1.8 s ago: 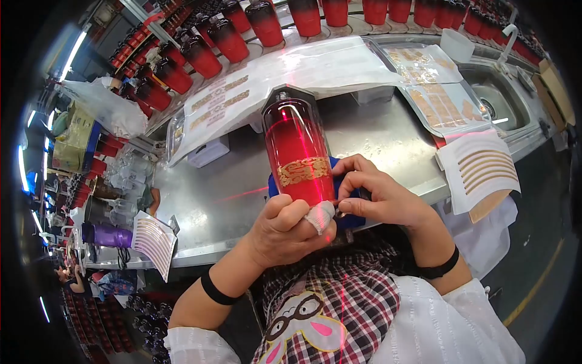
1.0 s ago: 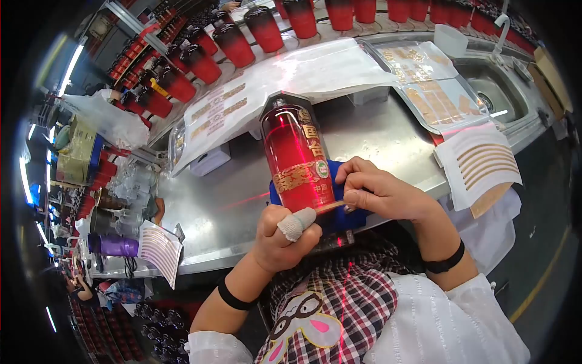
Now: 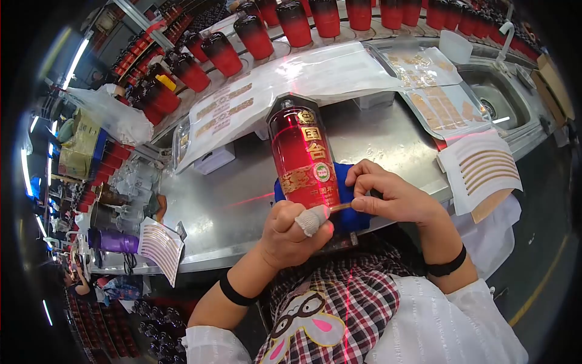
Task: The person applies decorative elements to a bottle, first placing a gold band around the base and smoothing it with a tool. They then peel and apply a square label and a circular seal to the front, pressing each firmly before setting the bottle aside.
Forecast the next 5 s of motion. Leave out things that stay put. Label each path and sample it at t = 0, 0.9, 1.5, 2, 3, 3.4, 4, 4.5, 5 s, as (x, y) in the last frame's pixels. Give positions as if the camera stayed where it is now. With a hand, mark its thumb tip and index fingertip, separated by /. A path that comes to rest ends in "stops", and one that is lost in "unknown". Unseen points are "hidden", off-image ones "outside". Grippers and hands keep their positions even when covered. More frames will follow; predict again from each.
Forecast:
left hand: (318, 231)/(321, 232) (321, 238)/(327, 235) (322, 239)/(326, 229) (321, 238)/(325, 228) (321, 235)/(324, 228) (322, 233)/(325, 229) (321, 234)/(323, 228) (317, 236)/(318, 232) (306, 238)/(306, 235)

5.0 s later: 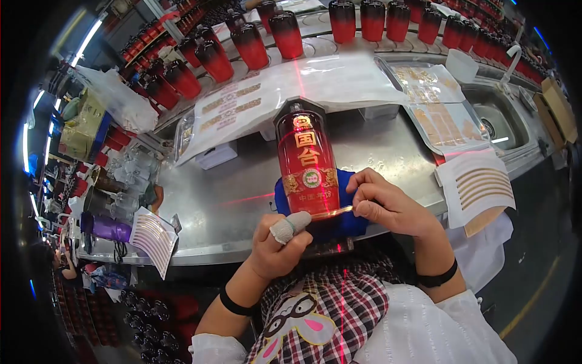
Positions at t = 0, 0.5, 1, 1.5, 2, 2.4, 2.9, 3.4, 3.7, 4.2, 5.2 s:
thin gold band: (329, 213) (330, 215) (338, 212) (337, 212) (341, 211) (339, 212) (341, 210) (333, 212) (334, 212) (330, 212) (328, 214)
left hand: (304, 239)/(305, 236) (300, 232)/(305, 237) (308, 237)/(314, 239) (312, 235)/(320, 234) (315, 234)/(324, 234) (316, 234)/(323, 235) (317, 232)/(324, 235) (313, 233)/(320, 234) (313, 235)/(321, 232) (313, 233)/(321, 233) (322, 211)/(316, 180)
right hand: (356, 213)/(361, 214) (361, 223)/(367, 217) (362, 214)/(366, 212) (363, 215)/(367, 210) (362, 215)/(366, 211) (359, 215)/(363, 210) (354, 213)/(358, 207) (351, 212)/(355, 208) (348, 212)/(353, 208) (346, 213)/(351, 207) (343, 214)/(351, 207)

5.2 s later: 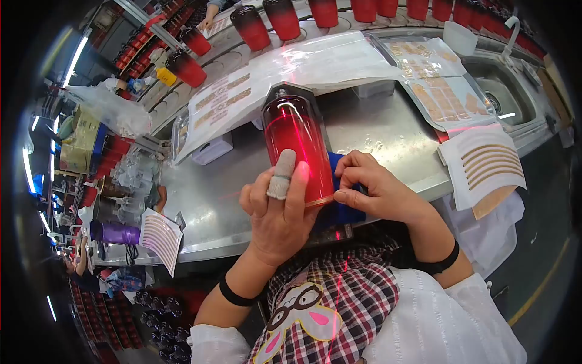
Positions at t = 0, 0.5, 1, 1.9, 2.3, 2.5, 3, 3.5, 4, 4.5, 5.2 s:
thin gold band: (320, 202) (310, 204) (318, 203) (311, 206) (308, 207) (305, 207) (311, 205) (306, 206) (313, 206) (312, 212) (311, 214)
dark green scraper: (361, 189) (358, 194) (379, 167) (336, 194) (339, 194) (340, 193) (341, 193) (345, 195) hidden hidden hidden
left hand: (315, 199)/(302, 167) (302, 211)/(267, 170) (309, 230)/(309, 220) (310, 203)/(298, 173) (311, 204)/(279, 168) (310, 208)/(274, 172) (319, 199)/(284, 154) (316, 208)/(271, 165) (303, 212)/(269, 166) (303, 216)/(263, 173) (301, 220)/(267, 174)
right hand: (338, 201)/(346, 193) (336, 209)/(347, 199) (368, 175)/(362, 148) (333, 187)/(335, 172) (336, 186)/(340, 171) (338, 187)/(339, 172) (337, 187)/(339, 172) (341, 189)/(339, 174) (488, 110)/(473, 100) (481, 95)/(485, 98) (433, 49)/(436, 51)

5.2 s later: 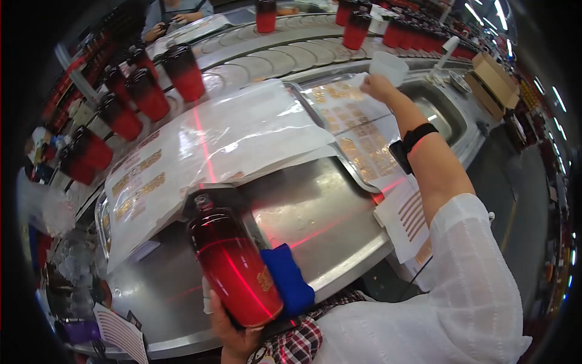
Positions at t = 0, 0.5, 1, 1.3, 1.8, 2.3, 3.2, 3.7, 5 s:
red and black bottle: (235, 264) (234, 263) (230, 269) (226, 275) (227, 271) stops
dark green scraper: hidden hidden hidden hidden (261, 244) (262, 247) (269, 290) (267, 289) hidden
square gold label: hidden hidden hidden (230, 258) (225, 254) (226, 254) (226, 248) (225, 245) (226, 251)
left hand: (259, 331)/(208, 288) (264, 323)/(212, 288) (272, 323)/(204, 283) (225, 312)/(188, 260) (210, 253)/(192, 218) (210, 257)/(191, 219) (217, 260)/(187, 221) stops
right hand: (361, 89)/(364, 89) (341, 92)/(345, 91) (244, 234)/(248, 228) (230, 248)/(236, 243) (248, 270)/(226, 249) (249, 273)/(228, 252) (262, 277)/(255, 260) (262, 276)/(257, 258) (267, 271)/(232, 252)

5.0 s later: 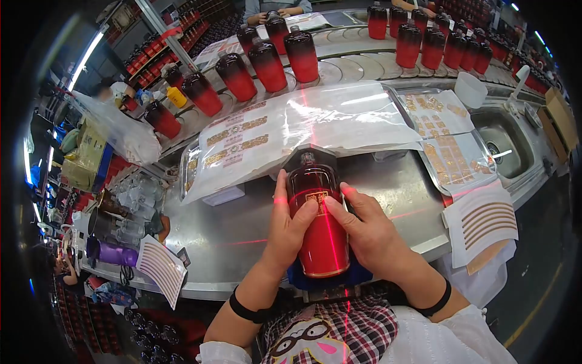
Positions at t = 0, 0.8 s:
left hand: (312, 201)/(288, 173) (297, 202)/(296, 175)
right hand: (347, 229)/(328, 199) (360, 226)/(348, 188)

